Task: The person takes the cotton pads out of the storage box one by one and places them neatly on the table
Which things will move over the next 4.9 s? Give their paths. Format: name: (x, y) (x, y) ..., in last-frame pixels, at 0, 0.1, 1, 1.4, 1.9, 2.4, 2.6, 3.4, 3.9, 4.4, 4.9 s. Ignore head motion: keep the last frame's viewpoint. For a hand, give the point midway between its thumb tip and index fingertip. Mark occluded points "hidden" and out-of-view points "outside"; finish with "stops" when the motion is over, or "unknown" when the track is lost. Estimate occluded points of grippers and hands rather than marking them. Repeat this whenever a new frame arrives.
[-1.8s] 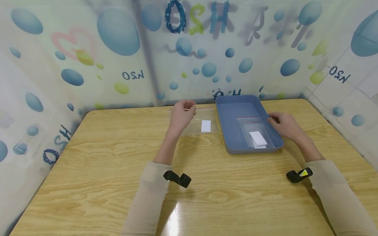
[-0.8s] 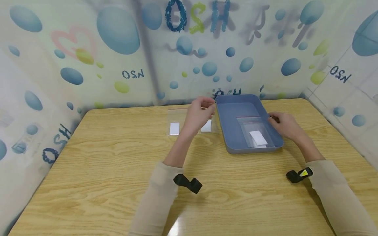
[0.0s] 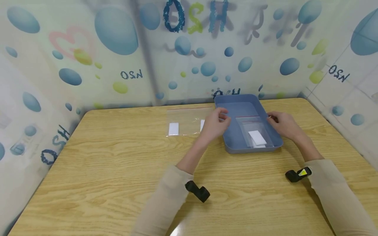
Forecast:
left hand: (227, 115) (229, 117) (236, 123) (236, 125) (238, 132) (241, 130) (241, 127) (247, 126) (248, 124) (244, 123) (237, 120)

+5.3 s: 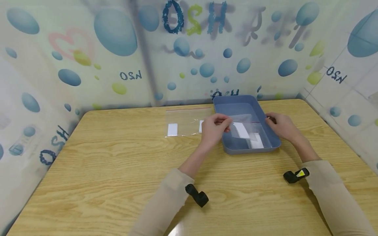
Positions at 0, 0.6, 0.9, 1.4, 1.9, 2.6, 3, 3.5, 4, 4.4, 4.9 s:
clear zip bag with white cotton pad: (240, 128) (230, 124) (224, 122) (214, 120) (206, 117) (188, 113) (178, 112) (170, 113) (161, 114) (154, 117) (151, 122)
left hand: (228, 119) (217, 115) (211, 113) (201, 110) (192, 108) (174, 105) (165, 105) (154, 106) (146, 108) (140, 111) (137, 117)

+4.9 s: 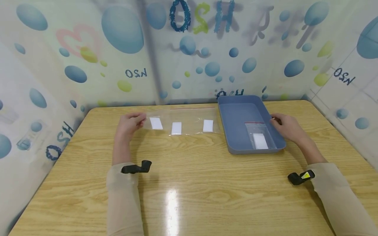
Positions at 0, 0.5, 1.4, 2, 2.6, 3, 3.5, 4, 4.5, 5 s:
left hand: (142, 115) (140, 118) (138, 121) (136, 119) (144, 112) (151, 108) (159, 104) (172, 103) (188, 103) (201, 107)

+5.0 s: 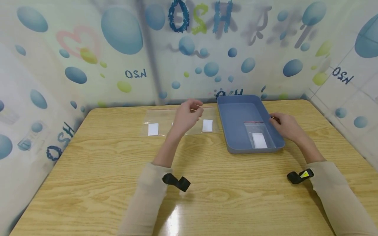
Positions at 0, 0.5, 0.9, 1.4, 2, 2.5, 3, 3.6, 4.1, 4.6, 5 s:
left hand: (200, 107) (215, 114) (226, 118) (237, 123) (243, 128) (245, 130) (246, 131) (251, 132) (250, 133) (250, 131) (250, 129)

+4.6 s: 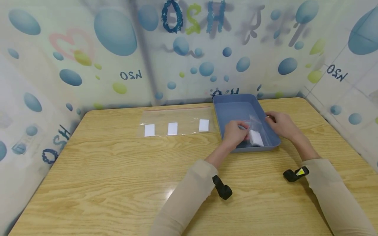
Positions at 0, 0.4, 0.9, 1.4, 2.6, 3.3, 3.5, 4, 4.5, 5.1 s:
clear zip bag with white cotton pad: (256, 132) (256, 131) (257, 130) (254, 129) (233, 127) (218, 123) (215, 122) (205, 120) (196, 118) (185, 116)
left hand: (246, 130) (246, 128) (248, 125) (244, 125) (223, 123) (208, 120) (204, 118) (195, 116) (185, 114) (175, 112)

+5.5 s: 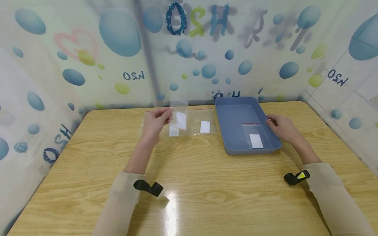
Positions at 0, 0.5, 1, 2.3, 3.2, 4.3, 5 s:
clear zip bag with white cotton pad: (179, 115) (169, 111) (157, 109) (134, 118) (130, 123) (133, 125) (134, 125)
left hand: (169, 110) (158, 106) (146, 105) (124, 111) (119, 117) (118, 121) (116, 120)

